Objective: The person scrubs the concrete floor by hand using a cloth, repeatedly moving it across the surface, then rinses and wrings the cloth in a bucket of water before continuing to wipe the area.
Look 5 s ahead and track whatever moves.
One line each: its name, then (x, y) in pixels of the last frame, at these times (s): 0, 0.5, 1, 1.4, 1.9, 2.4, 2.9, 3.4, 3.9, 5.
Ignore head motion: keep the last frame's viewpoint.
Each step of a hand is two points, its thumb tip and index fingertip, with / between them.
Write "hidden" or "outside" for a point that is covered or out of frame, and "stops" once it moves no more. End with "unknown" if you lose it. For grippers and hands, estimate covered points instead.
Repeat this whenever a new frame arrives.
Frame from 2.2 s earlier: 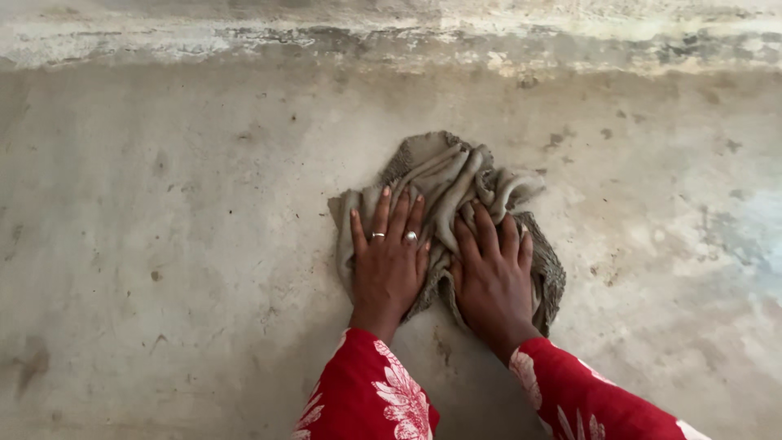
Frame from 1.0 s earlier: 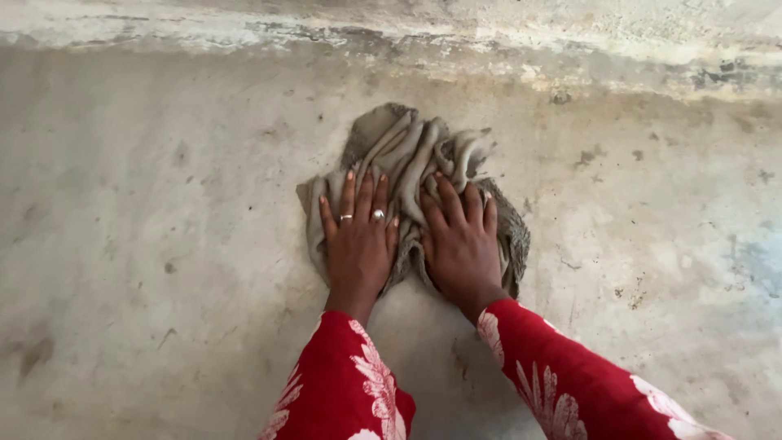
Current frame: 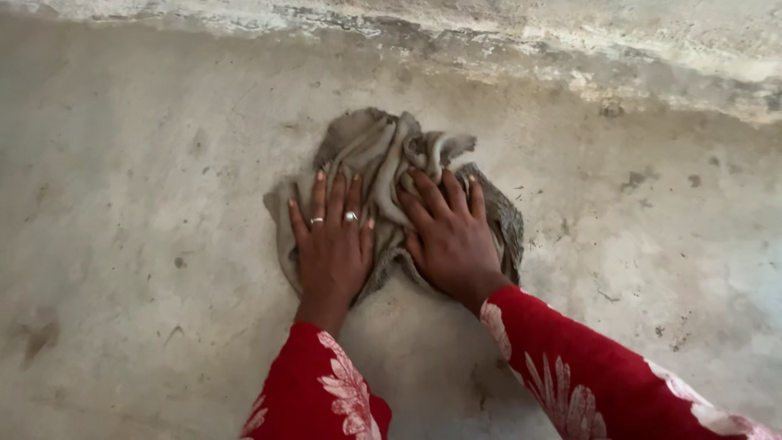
grey-brown cleaning cloth: (392, 202) (384, 193) (383, 193) (384, 192) (383, 190) (368, 181) (356, 165) (388, 170) (424, 196) (435, 210)
left hand: (371, 219)/(354, 177) (363, 207)/(346, 167) (362, 212)/(339, 171) (360, 212)/(332, 169) (360, 210)/(332, 167) (347, 191)/(319, 150) (338, 173)/(312, 132) (381, 183)/(352, 141) (428, 208)/(402, 160) (431, 214)/(409, 166)
right hand: (410, 231)/(404, 191) (401, 218)/(394, 181) (403, 222)/(399, 186) (410, 224)/(406, 184) (410, 214)/(407, 174) (396, 204)/(385, 163) (386, 187)/(376, 147) (423, 194)/(416, 154) (464, 223)/(460, 180) (472, 239)/(467, 192)

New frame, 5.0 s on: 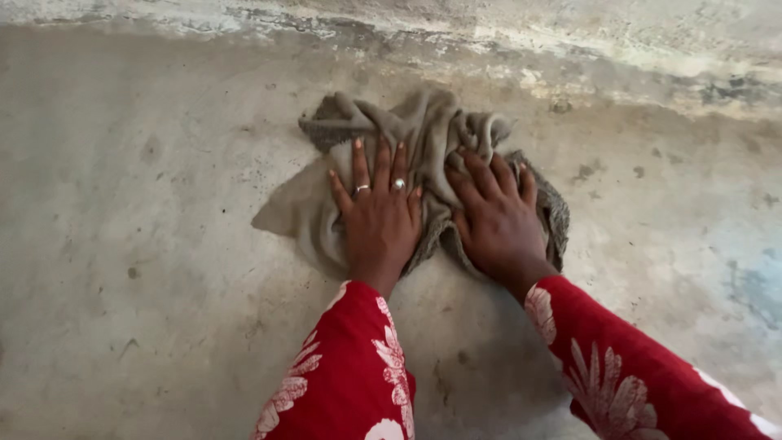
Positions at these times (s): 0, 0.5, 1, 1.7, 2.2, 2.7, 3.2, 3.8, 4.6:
grey-brown cleaning cloth: (423, 183) (416, 179) (419, 167) (454, 117) (462, 119) (460, 111) (466, 109) (501, 105) (542, 90)
left hand: (419, 187)/(398, 142) (413, 183)/(395, 140) (411, 177)/(390, 132) (459, 138)/(446, 88) (462, 137)/(452, 89) (460, 120)/(446, 73) (461, 120)/(447, 72) (492, 124)/(481, 66) (541, 98)/(516, 46)
right hand: (457, 211)/(451, 166) (452, 205)/(446, 162) (459, 201)/(461, 154) (490, 152)/(491, 105) (497, 142)/(494, 98) (492, 130)/(492, 85) (498, 134)/(500, 88) (539, 150)/(553, 100) (589, 127)/(605, 77)

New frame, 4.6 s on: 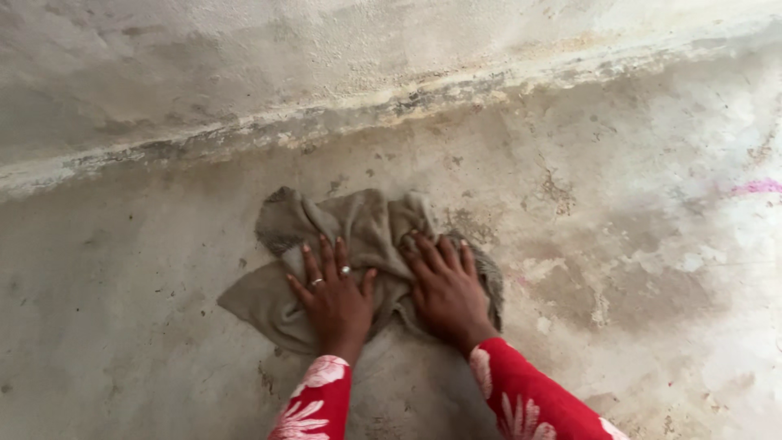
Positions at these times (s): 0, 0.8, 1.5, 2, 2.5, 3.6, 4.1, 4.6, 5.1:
grey-brown cleaning cloth: (369, 266) (469, 238) (484, 192) (494, 191) (487, 205) (499, 171) (508, 177) (509, 194) (506, 193)
left hand: (373, 268)/(338, 238) (479, 247)/(452, 208) (489, 194)/(466, 164) (500, 196)/(475, 167) (495, 213)/(478, 181) (503, 178)/(489, 147) (513, 186)/(498, 155) (510, 208)/(496, 176) (506, 204)/(494, 169)
right hand: (414, 285)/(408, 245) (501, 247)/(513, 216) (512, 191)/(528, 166) (522, 194)/(534, 165) (517, 215)/(534, 188) (524, 175)/(544, 149) (536, 187)/(550, 159) (535, 212)/(550, 182) (528, 205)/(545, 176)

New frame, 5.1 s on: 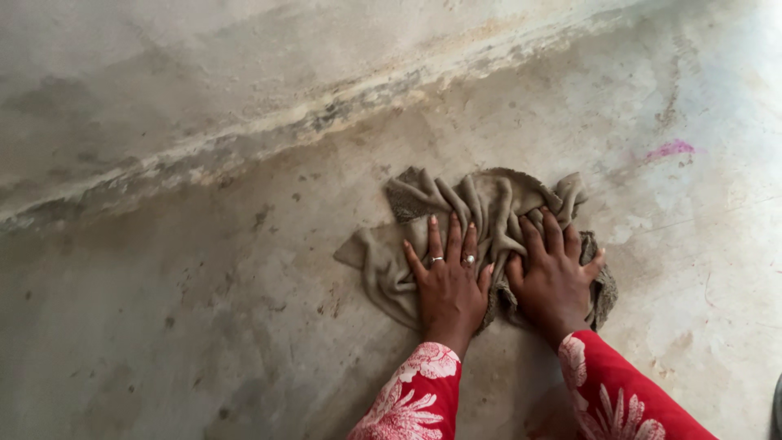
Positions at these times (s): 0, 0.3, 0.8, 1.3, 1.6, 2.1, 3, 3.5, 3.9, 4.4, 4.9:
grey-brown cleaning cloth: (486, 247) (485, 223) (482, 201) (483, 187) (471, 171) (449, 125) (434, 68) (434, 71) (437, 74) (443, 88) (456, 115)
left hand: (490, 264)/(469, 221) (491, 236)/(470, 196) (493, 211)/(472, 172) (492, 199)/(473, 158) (477, 183)/(460, 143) (456, 134)/(437, 97) (439, 76)/(418, 43) (437, 79)/(415, 47) (441, 82)/(417, 50) (453, 100)/(425, 65) (468, 128)/(442, 91)
right hand: (513, 257)/(528, 219) (514, 230)/(530, 194) (513, 212)/(525, 174) (511, 201)/(525, 163) (493, 176)/(508, 140) (474, 125)/(483, 87) (455, 62)/(464, 29) (452, 66)/(459, 31) (457, 70)/(462, 36) (470, 89)/(473, 53) (487, 124)/(491, 86)

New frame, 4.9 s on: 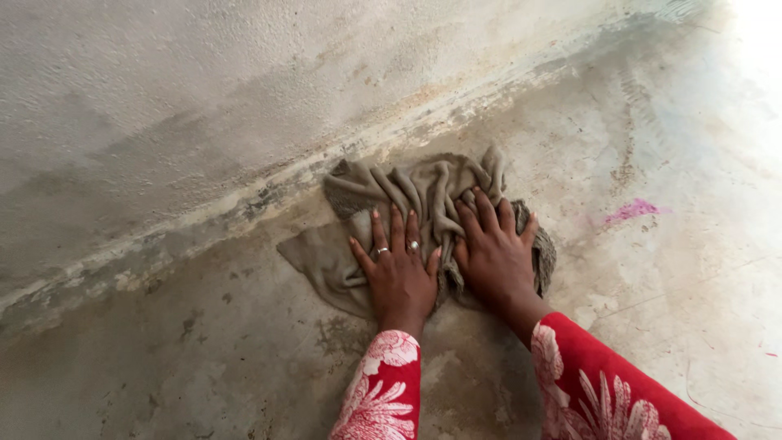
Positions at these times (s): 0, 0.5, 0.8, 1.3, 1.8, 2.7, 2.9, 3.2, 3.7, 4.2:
grey-brown cleaning cloth: (425, 232) (453, 282) (474, 321) (520, 373) (531, 344) (517, 236) (515, 214) (507, 191) (498, 178) (495, 173)
left hand: (437, 247)/(410, 208) (467, 302)/(441, 257) (486, 340)/(457, 293) (521, 391)/(492, 337) (531, 357)/(508, 309) (518, 246)/(498, 206) (515, 227)/(496, 187) (508, 204)/(491, 167) (498, 193)/(484, 157) (493, 190)/(481, 153)
right hand: (458, 242)/(461, 203) (492, 301)/(496, 259) (520, 345)/(525, 296) (566, 401)/(583, 350) (565, 352)/(588, 307) (542, 232)/(562, 197) (538, 210)/(561, 175) (530, 189)/(552, 154) (517, 175)/(537, 140) (509, 171)/(525, 135)

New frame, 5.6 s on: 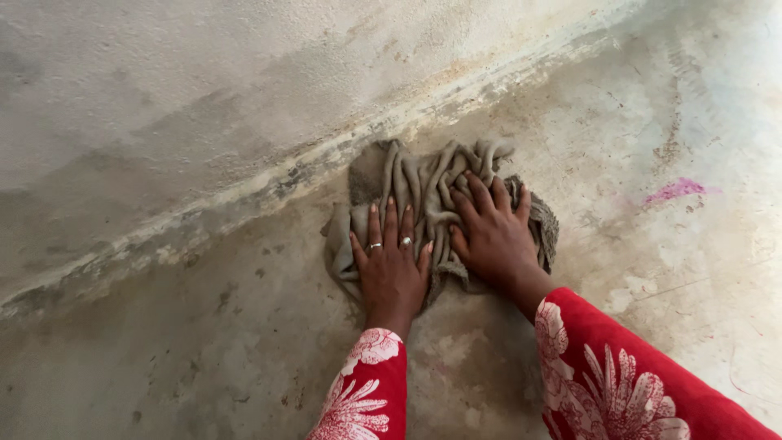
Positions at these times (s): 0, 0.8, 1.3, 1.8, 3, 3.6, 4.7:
grey-brown cleaning cloth: (435, 222) (438, 306) (445, 342) (453, 353) (453, 334) (610, 394) hidden
left hand: (430, 244)/(407, 205) (421, 328)/(394, 290) (442, 384)/(405, 330) outside/(450, 388) (427, 363)/(437, 331) (571, 339)/(565, 305) unknown
right hand: (452, 230)/(455, 188) (466, 322)/(461, 277) (479, 375)/(474, 315) outside/(501, 390) (582, 371)/(560, 331) (763, 417)/(692, 384) unknown

